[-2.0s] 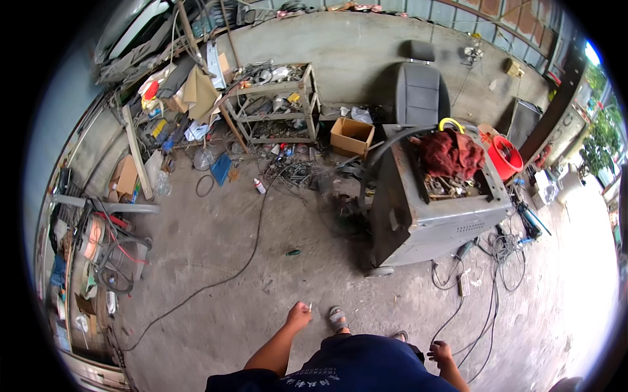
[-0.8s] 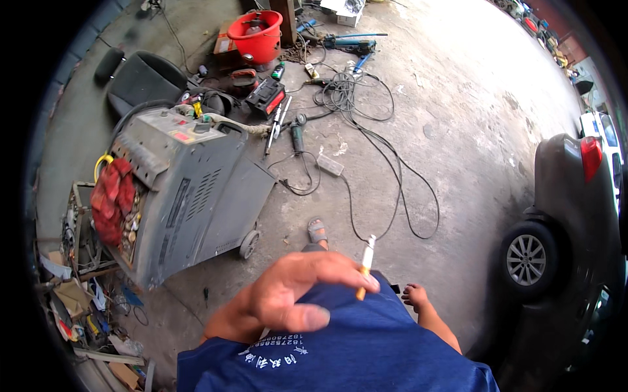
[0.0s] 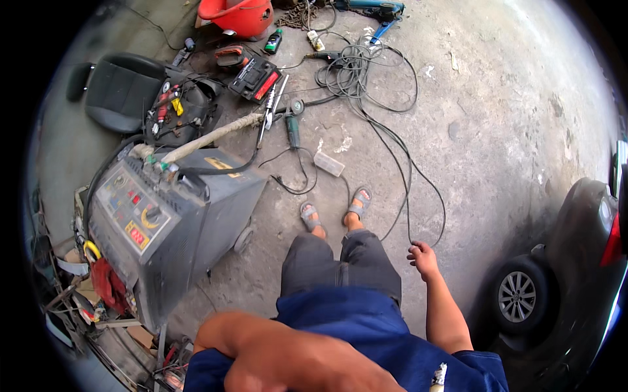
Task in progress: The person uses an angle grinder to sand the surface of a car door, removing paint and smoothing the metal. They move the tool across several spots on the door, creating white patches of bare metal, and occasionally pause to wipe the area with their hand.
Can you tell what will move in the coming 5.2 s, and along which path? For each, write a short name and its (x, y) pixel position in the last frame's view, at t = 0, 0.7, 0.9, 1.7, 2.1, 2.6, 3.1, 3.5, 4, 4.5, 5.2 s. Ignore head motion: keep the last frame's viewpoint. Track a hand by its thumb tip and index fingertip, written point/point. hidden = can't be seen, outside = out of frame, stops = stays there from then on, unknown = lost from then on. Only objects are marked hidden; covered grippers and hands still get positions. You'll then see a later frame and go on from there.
green angle grinder: (293, 125) (293, 125) (293, 125) (301, 149) (288, 192) (270, 195) (267, 176) (286, 116) (419, 22) (498, 14) (538, 15)
white power strip with black cord: (329, 164) (329, 164) (329, 164) (329, 166) (329, 166) (366, 188) (446, 260) (433, 277) (483, 229) (486, 212) (556, 148)
cigarette: (439, 378) (365, 343) stops
left hand: outside (288, 155)/(280, 154) (296, 138)/(279, 134) (291, 162)/(299, 170) (271, 213)/(287, 219) (252, 219)/(270, 225) (253, 197)/(278, 202) (260, 137)/(289, 146) (420, 34)/(426, 53) (494, 5)/(496, 19) (537, 12)/(536, 17)
right hand: (410, 250)/(411, 245) (343, 215)/(344, 214) (332, 219)/(334, 216) (346, 189)/(349, 188) (350, 191)/(353, 191) (370, 203)/(375, 204) (444, 291)/(445, 295) (437, 293)/(436, 296) (467, 248)/(463, 251) (479, 223)/(473, 224) (553, 154)/(550, 156)

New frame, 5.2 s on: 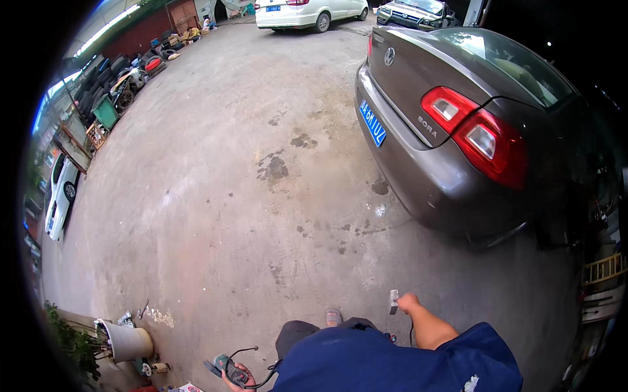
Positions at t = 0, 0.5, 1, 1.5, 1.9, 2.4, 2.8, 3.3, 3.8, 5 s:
green angle grinder: (226, 367) (188, 264) (193, 163) (210, 120) (231, 83) (265, 49) (287, 41) (313, 31) (334, 30) (413, 38)
white power strip with black cord: (394, 301) (344, 242) (332, 166) (320, 118) (318, 111) (330, 67) (337, 49) (354, 34) (366, 27) (419, 74)
left hand: (221, 368)/(226, 362) (182, 262)/(187, 259) (192, 162)/(200, 163) (211, 119)/(217, 120) (229, 81)/(233, 83) (262, 49)/(266, 51) (286, 39)/(288, 42) (312, 30)/(313, 32) (332, 29)/(333, 32) (411, 36)/(410, 39)
right hand: (399, 300)/(402, 306) (354, 234)/(357, 237) (320, 155)/(321, 158) (314, 110)/(314, 113) (319, 95)/(321, 99) (327, 58)/(328, 61) (336, 41)/(336, 44) (349, 27)/(349, 29) (372, 24)/(372, 26) (418, 66)/(417, 68)

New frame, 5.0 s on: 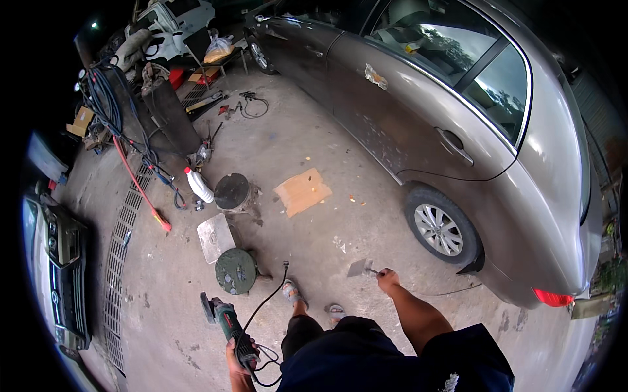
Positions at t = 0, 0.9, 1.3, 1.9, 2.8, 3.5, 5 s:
green angle grinder: (229, 324) (260, 235) (276, 230) (273, 242) (259, 192) (260, 209) (300, 167)
white power strip with black cord: (360, 268) (336, 226) (341, 236) stops
left hand: (231, 338)/(244, 335) (254, 242)/(265, 252) (274, 233)/(280, 245) (270, 242)/(276, 259) (271, 198)/(263, 201) (270, 219)/(266, 221) (290, 199)/(293, 197)
right hand: (377, 274)/(378, 275) (344, 239)/(345, 242) (316, 251)/(311, 264) (289, 255)/(287, 267) (352, 241)/(356, 243) (353, 238)/(353, 236) (295, 169)/(294, 173)

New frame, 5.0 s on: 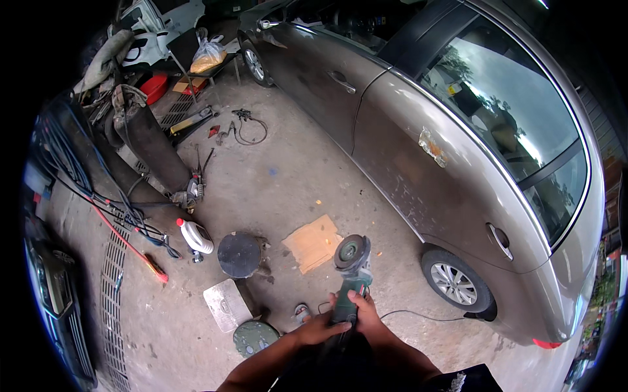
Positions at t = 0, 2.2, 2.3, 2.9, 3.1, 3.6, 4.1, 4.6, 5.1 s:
green angle grinder: (350, 284) (369, 275) (371, 271) (392, 215) (398, 208) (390, 177) (387, 176) (391, 160) (401, 154)
left hand: (345, 329)/(342, 315) (237, 366)/(236, 365) (237, 357)/(236, 355) (353, 280)/(353, 233) (351, 262)/(360, 217) (320, 211)/(351, 188) (315, 206)/(348, 184) (351, 179)/(370, 160) (367, 169)/(385, 163)
right hand: (349, 294)/(343, 291) (373, 261)/(368, 262) (375, 260)/(370, 260) (395, 209)/(390, 209) (401, 201)/(398, 201) (378, 169)/(386, 173) (375, 167)/(383, 176) (377, 152)/(392, 170) (390, 146)/(403, 164)

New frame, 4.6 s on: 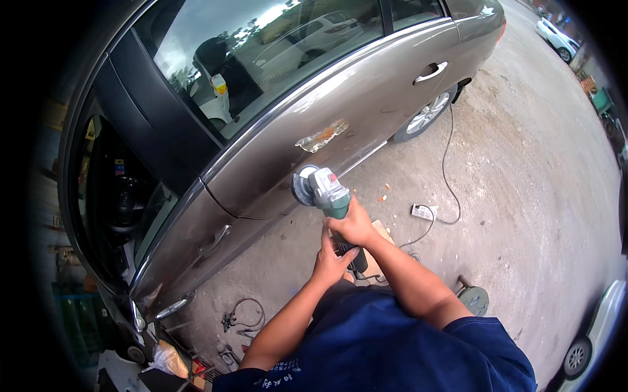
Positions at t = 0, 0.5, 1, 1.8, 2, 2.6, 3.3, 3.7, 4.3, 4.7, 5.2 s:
green angle grinder: (332, 199) (320, 183) (320, 177) (315, 180) (320, 174) (314, 176) (317, 177) (329, 168) (332, 165) (338, 164) (338, 161)
left hand: (357, 251)/(328, 224) (342, 229)/(328, 204) (340, 224)/(329, 200) (339, 224)/(328, 200) (340, 222)/(330, 200) (339, 224)/(328, 200) (340, 224)/(329, 200) (342, 218)/(332, 195) (345, 214)/(334, 190) (349, 212)/(340, 190) (353, 210)/(343, 188)
right hand: (328, 221)/(343, 199) (316, 202)/(334, 183) (316, 196)/(333, 178) (313, 198)/(330, 180) (316, 196)/(333, 180) (312, 198)/(330, 182) (316, 197)/(334, 182) (322, 188)/(340, 174) (324, 185)/(343, 170) (329, 182)/(348, 169) (333, 180)/(350, 166)

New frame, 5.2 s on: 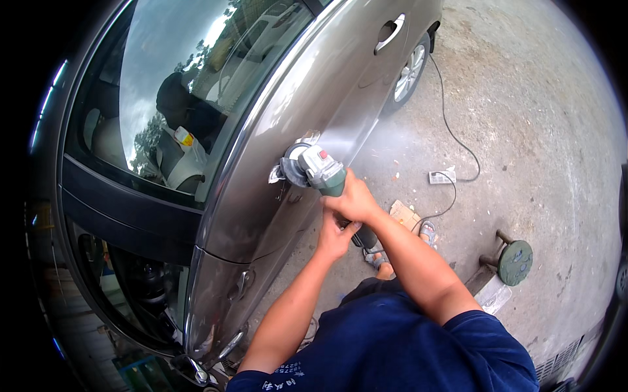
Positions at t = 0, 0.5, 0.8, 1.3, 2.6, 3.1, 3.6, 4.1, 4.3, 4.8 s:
green angle grinder: (325, 174) (321, 179) (319, 177) (322, 177) (319, 183) (333, 170) (329, 170) (335, 164) (328, 171) (332, 165)
right hand: (326, 199)/(341, 174) (324, 203)/(337, 176) (323, 203)/(336, 175) (325, 202)/(338, 177) (325, 206)/(338, 182) (332, 194)/(346, 170) stops

